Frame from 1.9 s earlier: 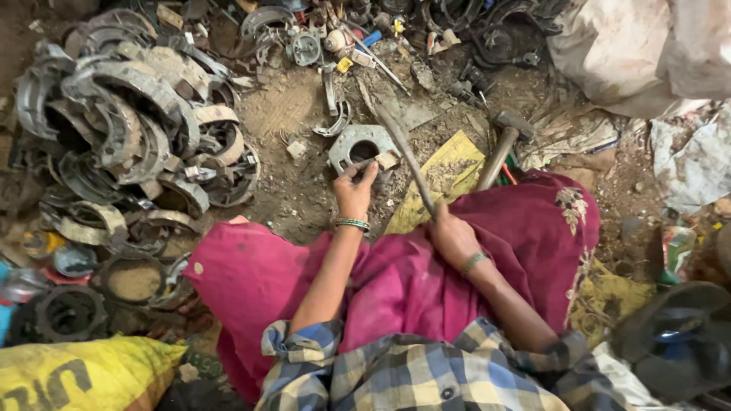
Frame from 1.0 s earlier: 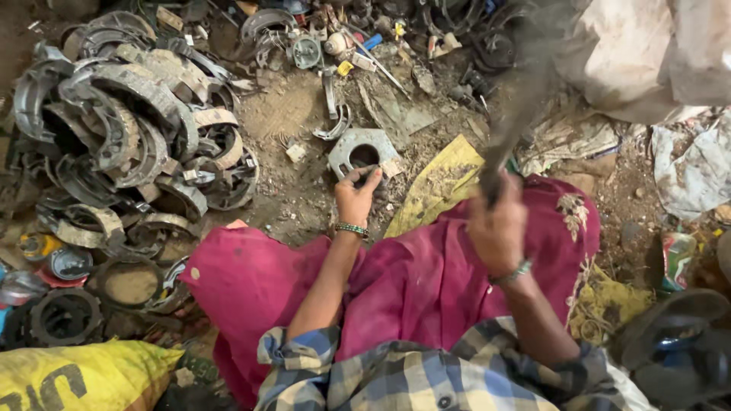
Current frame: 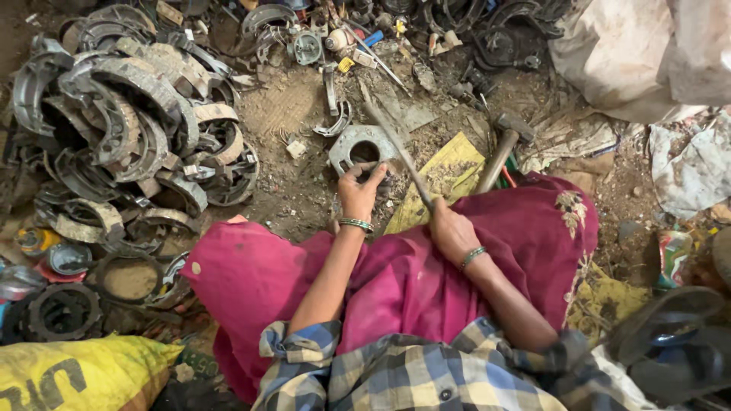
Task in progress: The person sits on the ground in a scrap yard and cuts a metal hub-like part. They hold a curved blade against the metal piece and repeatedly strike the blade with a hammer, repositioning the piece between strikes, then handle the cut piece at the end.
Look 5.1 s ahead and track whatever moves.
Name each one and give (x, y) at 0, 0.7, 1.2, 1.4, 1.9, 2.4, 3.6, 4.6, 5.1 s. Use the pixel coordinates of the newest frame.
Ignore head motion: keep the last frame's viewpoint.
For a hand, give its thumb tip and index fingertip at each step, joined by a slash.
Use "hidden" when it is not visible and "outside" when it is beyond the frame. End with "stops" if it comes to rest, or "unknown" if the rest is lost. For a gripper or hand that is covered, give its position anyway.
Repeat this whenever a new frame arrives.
curved machete blade: (396, 143) (411, 145) (457, 132) (418, 137) (404, 145) (626, 159) (621, 147) (457, 97) (410, 127)
right hand: (442, 199)/(441, 208) (433, 208)/(442, 198) (458, 185)/(457, 183) (437, 198)/(445, 187) (438, 207)/(442, 206) (503, 178)/(512, 173) (498, 167)/(507, 160) (450, 185)/(462, 173) (422, 198)/(433, 191)

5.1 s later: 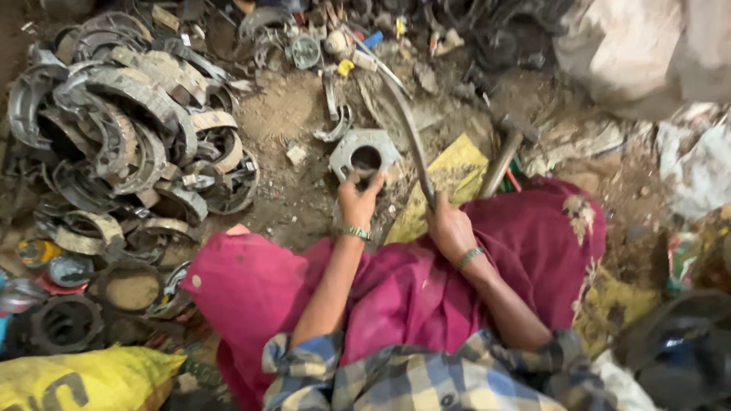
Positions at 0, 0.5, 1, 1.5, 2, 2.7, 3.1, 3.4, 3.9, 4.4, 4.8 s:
curved machete blade: (411, 131) (435, 138) (636, 169) (516, 111) (436, 122) (452, 101) (400, 133) (454, 98) (441, 124) (483, 132) (466, 114)
curved metal brake shoe: (383, 176) (383, 172) (381, 170) (380, 171) (381, 168) (375, 168) (375, 169) (365, 165) (370, 166) (382, 170) (384, 170)
left hand: (380, 170)/(376, 172) (376, 168)/(374, 171) (373, 167)/(372, 169) (375, 169)/(373, 169) (370, 169)/(368, 169) (363, 167)/(362, 167) (357, 165)/(357, 163) (350, 164)/(348, 162) (366, 175)/(353, 160) (376, 185)/(369, 162) (376, 184)/(371, 162)
right hand: (425, 203)/(435, 195) (447, 193)/(446, 195) (512, 176)/(521, 171) (470, 179)/(481, 172) (442, 198)/(453, 189) (448, 188)/(460, 178) (428, 199)/(433, 194) (442, 189)/(452, 179) (429, 198)/(440, 184) (442, 202)/(448, 195) (445, 196)/(458, 186)

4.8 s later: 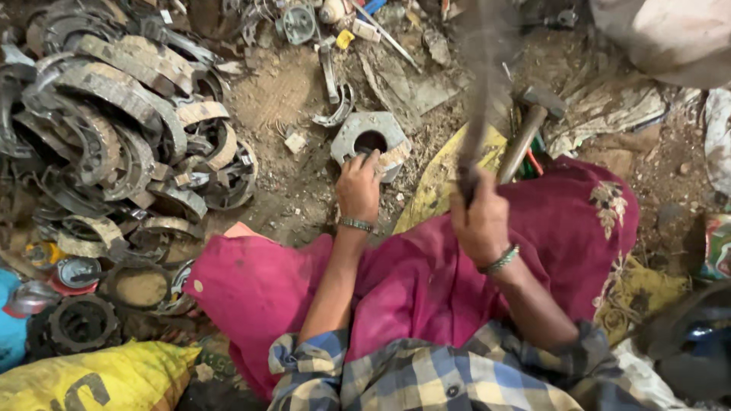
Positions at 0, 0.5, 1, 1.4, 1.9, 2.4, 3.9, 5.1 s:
curved machete blade: (482, 97) (450, 94) (416, 118) (400, 127) (420, 115) (491, 93) (419, 137) (424, 135)
right hand: (457, 192)/(472, 180) (452, 187)/(462, 180) (437, 192)/(446, 182) (444, 193)/(448, 180) (445, 189)/(453, 183) (450, 183)/(465, 171) (435, 197)/(447, 188) (440, 196)/(451, 185)

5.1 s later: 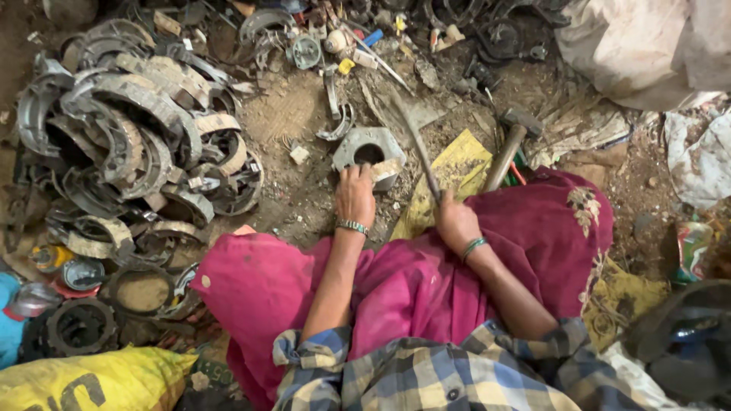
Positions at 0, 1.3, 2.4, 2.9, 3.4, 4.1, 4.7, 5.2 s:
curved machete blade: (418, 146) (439, 154) (437, 156) (436, 151) (432, 163) stops
curved metal brake shoe: (384, 170) (383, 182) (228, 206) hidden hidden hidden hidden hidden
left hand: (367, 181)/(368, 166) (386, 194)/(376, 177) (253, 211)/(243, 195) outside unknown
right hand: (434, 203)/(443, 193) (420, 195)/(431, 185) (422, 200)/(428, 190) (423, 202)/(432, 193) (383, 380)/(371, 364) outside outside outside

